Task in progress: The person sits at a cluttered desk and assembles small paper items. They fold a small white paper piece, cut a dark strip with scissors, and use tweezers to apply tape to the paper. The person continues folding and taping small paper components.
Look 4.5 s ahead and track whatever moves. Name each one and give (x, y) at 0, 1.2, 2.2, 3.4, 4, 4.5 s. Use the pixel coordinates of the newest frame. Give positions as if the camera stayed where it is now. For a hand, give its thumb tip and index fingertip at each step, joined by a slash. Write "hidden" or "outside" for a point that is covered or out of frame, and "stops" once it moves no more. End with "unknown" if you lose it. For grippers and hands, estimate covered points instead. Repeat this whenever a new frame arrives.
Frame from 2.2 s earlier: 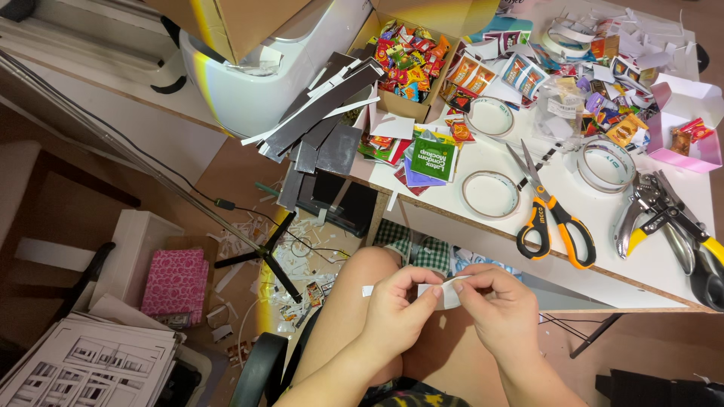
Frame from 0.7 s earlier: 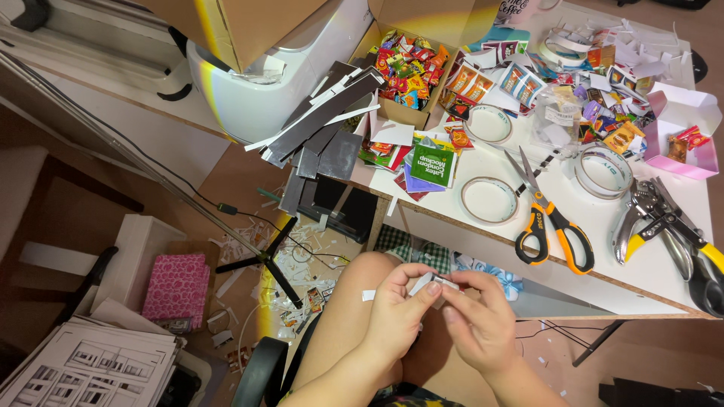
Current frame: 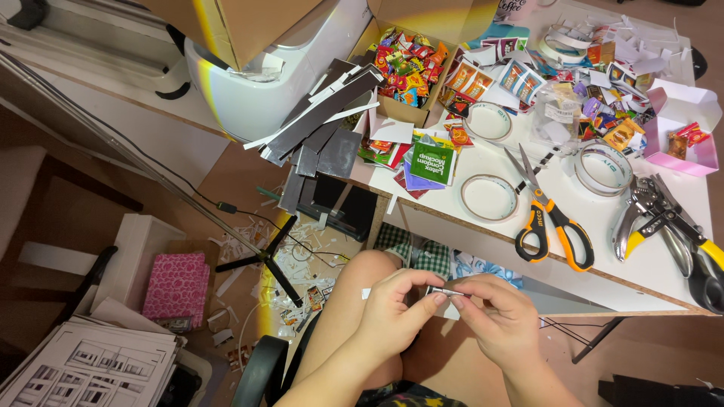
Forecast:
small folded paper candy wrapper, white with red and black print: (443, 293) (444, 298) (443, 309) (439, 277) (429, 285) (439, 287)
left hand: (441, 295)/(441, 283) (444, 289)/(443, 288) (442, 288)/(442, 294) (444, 300)/(437, 263) (431, 287)/(413, 274) (432, 295)/(438, 267)
right hand: (454, 296)/(454, 292) (458, 287)/(451, 291) (453, 288)/(453, 298) (455, 285)/(457, 286) (448, 296)/(444, 290) (450, 293)/(446, 279)

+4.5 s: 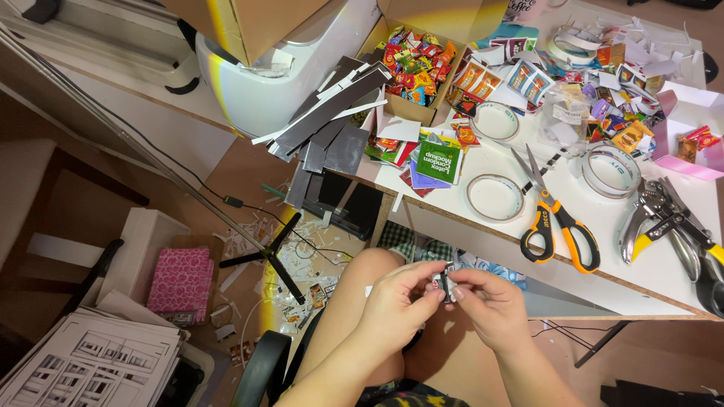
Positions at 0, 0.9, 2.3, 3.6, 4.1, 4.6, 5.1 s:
small folded paper candy wrapper, white with red and black print: (446, 285) (438, 276) (435, 271) (439, 271) (441, 274) (440, 281) (442, 281)
left hand: (439, 293)/(445, 265) (436, 279)/(436, 278) (431, 274)/(422, 260) (432, 273)/(427, 263) (429, 273)/(425, 270) (428, 270)/(430, 271) (432, 273)/(432, 268)
right hand: (456, 292)/(452, 278) (449, 298)/(449, 272) (445, 291)/(444, 287) (446, 289)/(476, 250) (446, 294)/(475, 263) (459, 285)/(447, 280) (455, 282)/(456, 263)

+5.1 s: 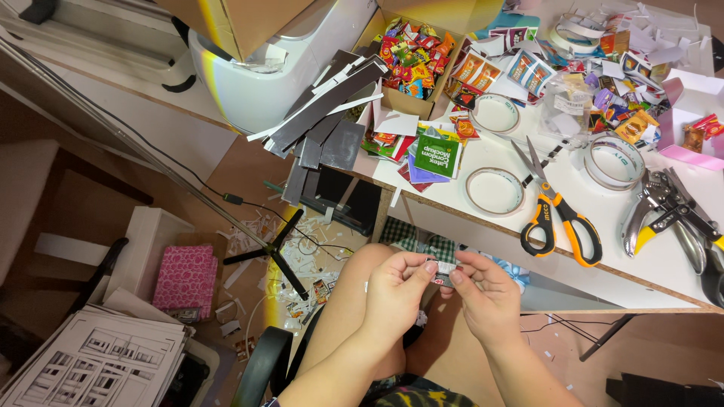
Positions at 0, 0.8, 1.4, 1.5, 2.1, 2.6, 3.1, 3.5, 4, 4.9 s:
small folded paper candy wrapper, white with red and black print: (442, 274) (431, 282) (436, 284) (433, 278) (415, 265) (369, 277) (366, 270) (370, 285) (369, 291) (374, 302)
short white strip of tape: (395, 197) (395, 197) (395, 197) (395, 197) (395, 197) (395, 197) (395, 197) (401, 198) (366, 276) (369, 284)
left hand: (433, 266)/(433, 261) (422, 258)/(424, 276) (434, 265)/(437, 280) (430, 269)/(435, 270) (406, 272)/(402, 256) (354, 275)/(353, 275) (348, 272)/(352, 246) (356, 278)/(359, 265) (354, 281)/(361, 263) (362, 282)/(368, 270)
right hand: (456, 275)/(457, 256) (440, 278)/(442, 301) (441, 277)/(450, 302) (445, 272)/(444, 296) (432, 257)/(426, 261) (401, 213)/(394, 213) (409, 200)/(401, 207) (408, 195)/(406, 199) (386, 283)/(387, 292) (389, 286)/(390, 296)

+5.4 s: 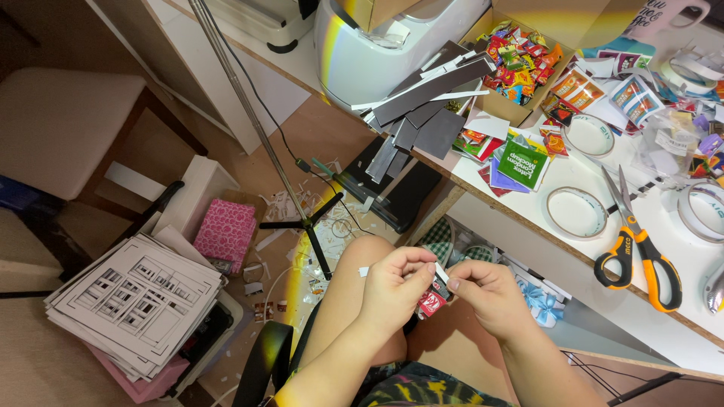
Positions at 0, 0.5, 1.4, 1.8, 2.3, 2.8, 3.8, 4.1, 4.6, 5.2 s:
small folded paper candy wrapper, white with red and black print: (433, 293) (431, 283) (440, 285) (446, 290) (486, 278) (511, 292) (602, 248) (616, 229) (562, 205) (562, 205)
orange and black scissors: (631, 230) (631, 230) (631, 230) (631, 230) (631, 230) (631, 230) (651, 235) (708, 247) (605, 257) (462, 247)
thin roll of white tape: (576, 211) (576, 211) (576, 211) (576, 211) (576, 211) (576, 211) (610, 221) (634, 228) stops
left hand: (433, 268)/(434, 259) (425, 262)/(423, 247) (436, 267)/(435, 253) (442, 265)/(434, 252) (476, 265)/(473, 241) (509, 288)/(505, 270) (592, 232)/(583, 230) (604, 209)/(586, 215) (557, 216)/(550, 205) (386, 131)/(370, 110)
right hand: (449, 281)/(448, 289) (450, 274)/(448, 290) (443, 271)/(439, 276) (454, 290)/(449, 286) (518, 303)/(511, 290) (526, 303)/(531, 291) (644, 271)/(668, 254) (669, 281)/outside (579, 291)/(588, 267) (468, 283)/(454, 244)

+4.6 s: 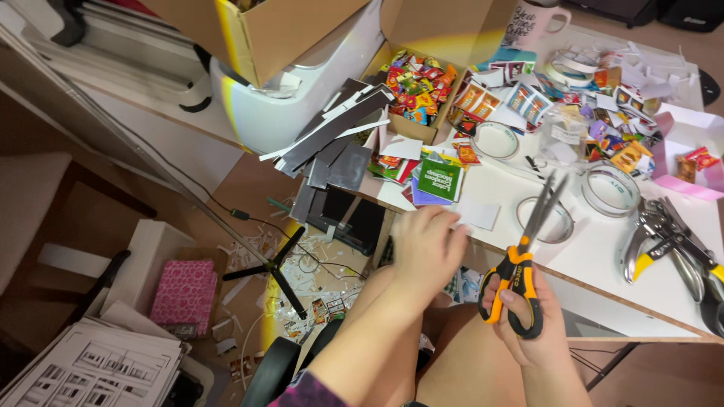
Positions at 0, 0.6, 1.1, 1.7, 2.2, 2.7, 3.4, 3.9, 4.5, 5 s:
orange and black scissors: (519, 256) (390, 272) (364, 259) (347, 227) (331, 214) (330, 217) (349, 221) (347, 226) (340, 226) (338, 222)
left hand: (464, 228)/(458, 217) (292, 176)/(275, 158) (289, 170)/(280, 147) (296, 173)/(283, 149) (290, 171)/(286, 156) (290, 171)/(285, 158) (287, 171)/(282, 159) (289, 171)/(284, 157) (291, 168)/(286, 155) (293, 166)/(291, 156)
right hand: (502, 293)/(508, 267) (396, 309)/(384, 270) (369, 292)/(355, 263) (355, 254)/(343, 238) (337, 242)/(331, 221) (332, 245)/(329, 219) (359, 248)/(343, 238) (358, 243)/(348, 251) (350, 247)/(343, 255) (350, 246)/(346, 254)

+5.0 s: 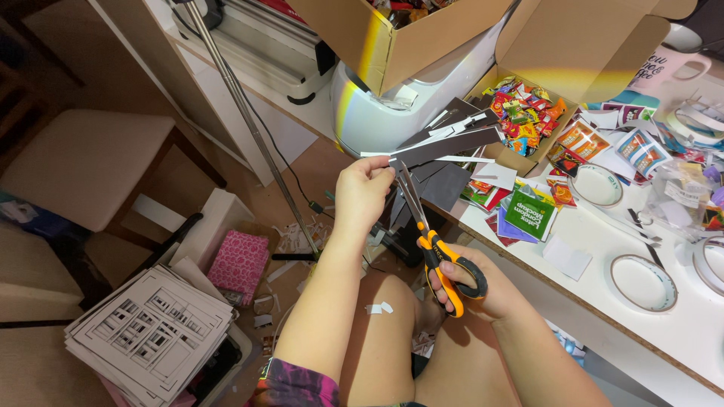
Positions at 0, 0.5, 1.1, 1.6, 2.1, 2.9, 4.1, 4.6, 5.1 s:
orange and black scissors: (428, 237) (422, 224) (419, 229) (416, 226) (411, 229) (410, 227) (681, 294) (697, 293) (697, 293)
small dark cut piece: hidden hidden hidden hidden hidden (385, 169) (593, 296) (605, 314) (620, 324)
left hand: (390, 173)/(388, 163) (389, 175)/(389, 168) (380, 164)/(384, 165) (386, 168)/(383, 163) (387, 169)/(392, 169) (382, 168)/(387, 167) (585, 290)/(589, 291) (603, 312)/(610, 312) (615, 313)/(620, 311)
right hand: (439, 264)/(429, 269) (427, 250)/(422, 256) (421, 260)/(413, 241) (420, 256)/(410, 240) (416, 255)/(405, 251) (410, 255)/(404, 240) (669, 332)/(681, 308) (614, 324)/(607, 316) (629, 330)/(623, 325)

